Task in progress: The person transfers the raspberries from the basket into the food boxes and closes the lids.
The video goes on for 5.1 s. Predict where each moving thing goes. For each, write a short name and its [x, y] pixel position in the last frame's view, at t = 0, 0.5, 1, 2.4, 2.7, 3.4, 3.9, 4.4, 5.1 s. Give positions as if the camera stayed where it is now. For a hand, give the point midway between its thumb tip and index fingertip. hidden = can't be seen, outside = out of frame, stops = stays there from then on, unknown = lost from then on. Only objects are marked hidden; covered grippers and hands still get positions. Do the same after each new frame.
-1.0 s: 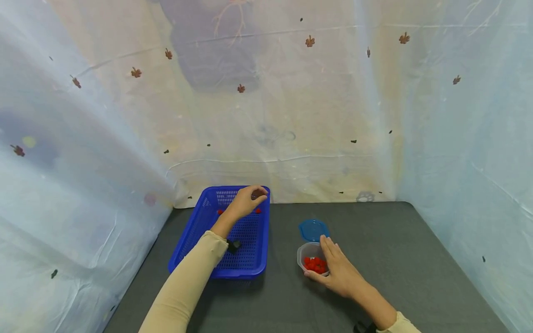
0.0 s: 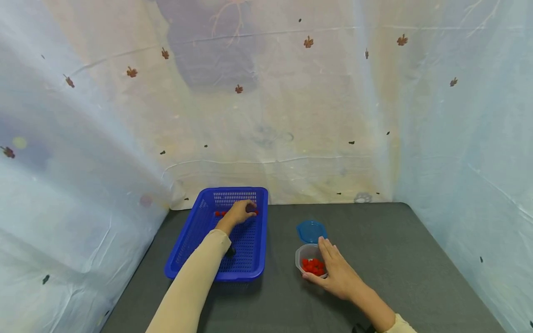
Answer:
red raspberry: [257, 212] [257, 212] [256, 214] [254, 203] [256, 199] [274, 206] [292, 217] [304, 227] [317, 243]
left hand: [252, 212] [253, 214] [252, 217] [251, 204] [254, 200] [272, 208] [288, 219] [301, 230] [315, 247]

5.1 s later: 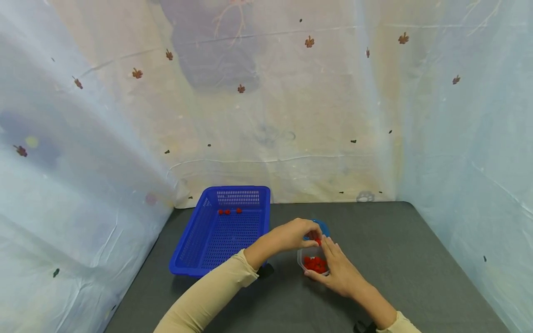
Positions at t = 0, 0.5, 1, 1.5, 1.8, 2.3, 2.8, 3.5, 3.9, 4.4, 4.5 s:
left hand: [316, 245] [314, 243] [298, 222] [275, 200] [263, 197] [252, 200] [243, 203] [237, 210] [236, 212] stops

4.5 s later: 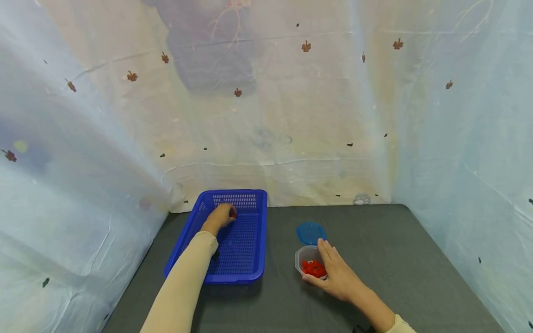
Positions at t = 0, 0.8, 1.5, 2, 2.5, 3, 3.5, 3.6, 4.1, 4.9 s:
red raspberry: [235, 216] [236, 217] [241, 207] [254, 207] [271, 211] [289, 223] [304, 236] [306, 240] [313, 250] hidden
left hand: [231, 218] [231, 219] [238, 210] [252, 210] [269, 213] [286, 226] [301, 239] [303, 243] [310, 252] [286, 222]

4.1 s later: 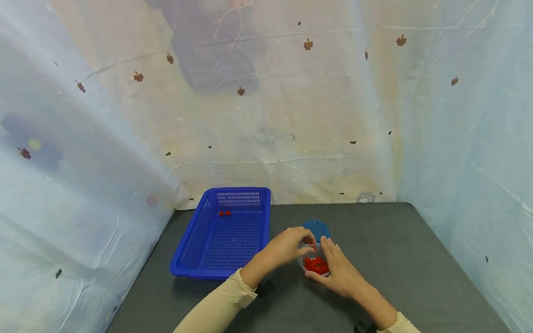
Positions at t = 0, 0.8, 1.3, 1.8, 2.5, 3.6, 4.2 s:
left hand: [312, 249] [289, 219] [260, 201] [237, 201] [225, 207] [224, 214] [224, 217]

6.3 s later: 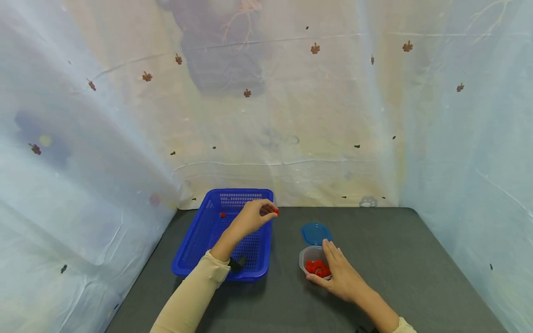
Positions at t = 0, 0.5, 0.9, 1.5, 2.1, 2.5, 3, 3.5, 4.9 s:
red raspberry: [277, 212] [296, 226] [311, 243] hidden hidden hidden hidden hidden hidden
left hand: [275, 216] [295, 229] [309, 246] [311, 250] [297, 226] [280, 207] [256, 198] [235, 198] [220, 210]

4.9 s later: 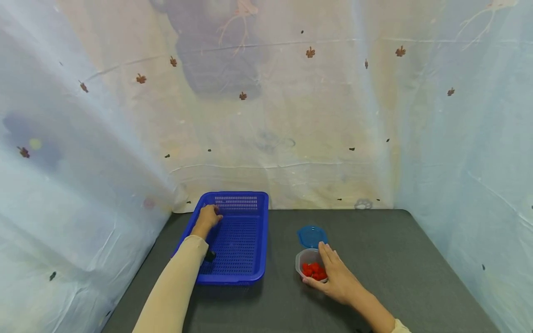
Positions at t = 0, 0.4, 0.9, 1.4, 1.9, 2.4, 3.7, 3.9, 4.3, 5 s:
red raspberry: [219, 218] [219, 218] [219, 219] [220, 221] [227, 212] [238, 208] [284, 221] [292, 227] [303, 239] [311, 259]
left hand: [215, 213] [214, 217] [215, 222] [215, 223] [222, 215] [233, 210] [281, 222] [290, 229] [301, 240] [310, 253]

